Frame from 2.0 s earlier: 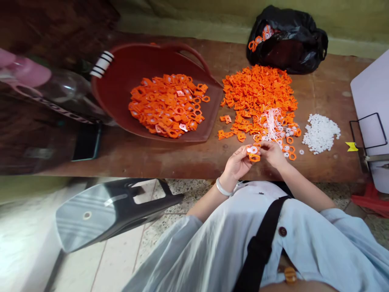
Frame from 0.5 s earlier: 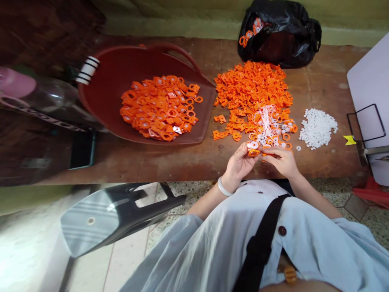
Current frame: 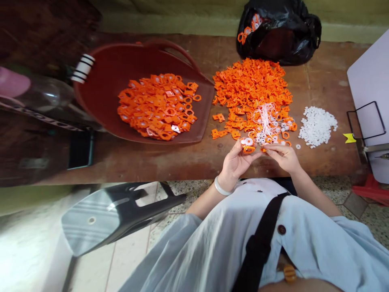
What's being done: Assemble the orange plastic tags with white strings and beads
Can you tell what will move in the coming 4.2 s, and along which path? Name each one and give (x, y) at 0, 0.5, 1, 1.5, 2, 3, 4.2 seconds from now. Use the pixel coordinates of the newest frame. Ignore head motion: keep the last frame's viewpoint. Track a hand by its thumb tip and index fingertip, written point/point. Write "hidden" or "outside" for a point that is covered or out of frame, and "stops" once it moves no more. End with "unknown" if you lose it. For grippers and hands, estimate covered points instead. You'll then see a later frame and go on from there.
orange ring tag with white spool: (247, 146) (258, 152) (259, 154) (258, 153) (263, 154) (261, 146) (265, 147)
left hand: (241, 139)/(244, 142) (255, 146)/(254, 148) (259, 147)/(258, 148) (259, 146)/(257, 150) (263, 159)/(258, 153) (260, 147)/(256, 142) (251, 141)/(245, 138)
right hand: (264, 151)/(261, 149) (271, 151)/(269, 147) (265, 154)/(263, 154) (264, 155)/(261, 156) (262, 161)/(262, 151) (262, 147)/(262, 141) (273, 145)/(275, 146)

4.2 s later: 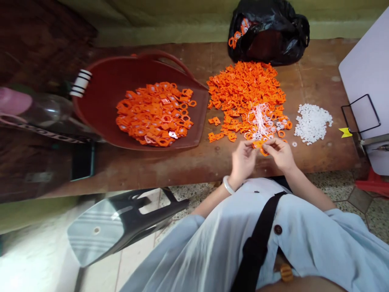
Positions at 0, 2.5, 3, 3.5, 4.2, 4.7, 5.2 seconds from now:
white spool with string and orange ring: hidden hidden hidden (283, 130) (259, 136) (242, 133) (227, 135)
right hand: (267, 144)/(271, 145) (290, 135)/(289, 132) (279, 131)/(276, 128) (281, 132)/(282, 132) (260, 137)/(258, 137) (262, 142)/(262, 138) (284, 130)/(284, 129)

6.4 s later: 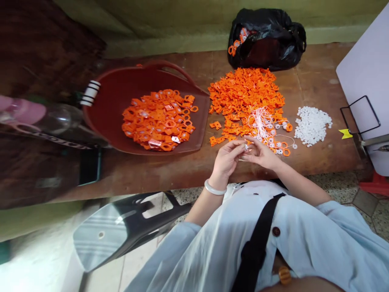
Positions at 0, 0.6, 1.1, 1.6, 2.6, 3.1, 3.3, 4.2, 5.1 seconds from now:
white spool with string and orange ring: (247, 147) (250, 149) (251, 147) (255, 152) (250, 148) (253, 152) (255, 152) (255, 156) (276, 156)
left hand: (245, 146)/(244, 144) (249, 149)/(246, 146) (252, 150)/(247, 145) (254, 154)/(253, 152) (249, 150)/(249, 148) (253, 156)/(252, 150) (253, 157)/(255, 147) (260, 160)/(256, 157) (216, 128)/(215, 120)
right hand: (242, 158)/(239, 141) (252, 151)/(251, 156) (253, 146)/(254, 151) (256, 145)/(253, 149) (251, 159)/(255, 164) (253, 145)/(255, 150) (253, 145)/(255, 151) (257, 157)/(261, 154) (272, 155)/(274, 151)

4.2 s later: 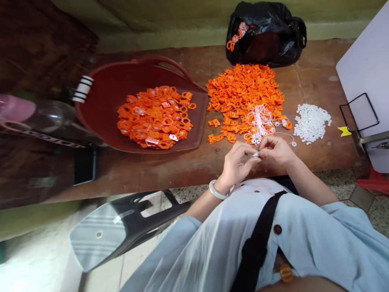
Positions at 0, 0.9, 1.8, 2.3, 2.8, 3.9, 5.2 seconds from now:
white spool with string and orange ring: (256, 154) (276, 154) (258, 142) (261, 140) (263, 143) (268, 142) (261, 149)
orange tag base: (214, 122) (213, 122) (254, 143) (261, 144) (259, 143) (257, 146) (255, 149)
left hand: (260, 158)/(257, 155) (216, 126)/(214, 118) (250, 138)/(247, 138) (259, 151)/(259, 140) (254, 145)/(257, 140) (252, 146)/(257, 146) (256, 150)/(257, 150)
right hand: (257, 155)/(262, 152) (273, 153)/(274, 149) (255, 144)/(255, 138) (261, 142)/(262, 137) (261, 147)/(262, 138) (266, 148)/(268, 133) (260, 152)/(257, 144)

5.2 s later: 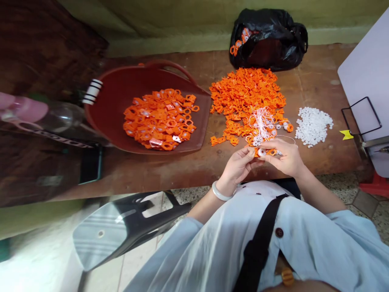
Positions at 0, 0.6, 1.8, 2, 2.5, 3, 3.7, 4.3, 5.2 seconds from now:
white spool with string and orange ring: (262, 152) (261, 153) (259, 146) (258, 147) (256, 150) (255, 153) (259, 153) (257, 154) (237, 157)
orange tag base: (257, 152) (258, 153) (259, 147) (257, 148) (255, 150) (254, 154) (258, 153) (257, 153) (236, 157)
small white bead: hidden hidden hidden hidden hidden hidden (264, 145) (256, 150) (234, 156)
left hand: (257, 152)/(258, 153) (260, 154)/(258, 154) (257, 147)/(255, 142) (256, 147)/(256, 144) (253, 150)/(254, 148) (251, 154)/(252, 151) (255, 153)/(256, 150) (255, 150)/(253, 153) (233, 158)/(235, 154)
right hand: (262, 155)/(258, 147) (261, 157)/(261, 156) (262, 149)/(257, 144) (262, 148)/(258, 143) (284, 133)/(281, 130) (298, 137)/(295, 139) (266, 143)/(265, 143) (260, 152)/(253, 151) (235, 127)/(235, 126)

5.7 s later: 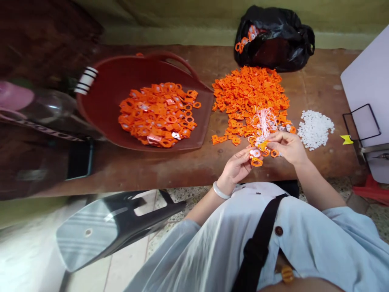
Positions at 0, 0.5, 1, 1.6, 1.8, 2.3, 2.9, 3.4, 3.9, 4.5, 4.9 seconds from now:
white spool with string and orange ring: (255, 154) (265, 154) (265, 155) (264, 156) (263, 157) hidden hidden hidden hidden hidden hidden
orange tag base: (255, 154) (264, 154) (264, 153) (264, 154) (262, 155) (265, 159) (269, 150) (260, 147) (256, 145) (243, 139) (255, 143)
orange tag cover: (263, 145) (268, 150) (266, 152) (265, 151) (263, 153) (265, 157) (269, 148) (260, 146) (256, 144) (243, 138) (255, 142)
left hand: (252, 154)/(255, 149) (263, 153)/(261, 152) (262, 154)/(261, 152) (262, 152)/(260, 154) (260, 149)/(262, 153) (266, 164)/(265, 154) (268, 158)/(263, 145) (262, 151)/(255, 147) (260, 148)/(252, 148) (248, 138)/(239, 141) (255, 140)/(246, 143)
right hand: (265, 146)/(272, 146) (273, 153)/(271, 149) (270, 156)/(268, 152) (269, 154)/(267, 153) (268, 156)/(265, 154) (265, 164)/(264, 156) (270, 147)/(271, 154) (262, 154)/(266, 150) (274, 144)/(276, 143) (292, 139)/(294, 139) (290, 138)/(292, 139)

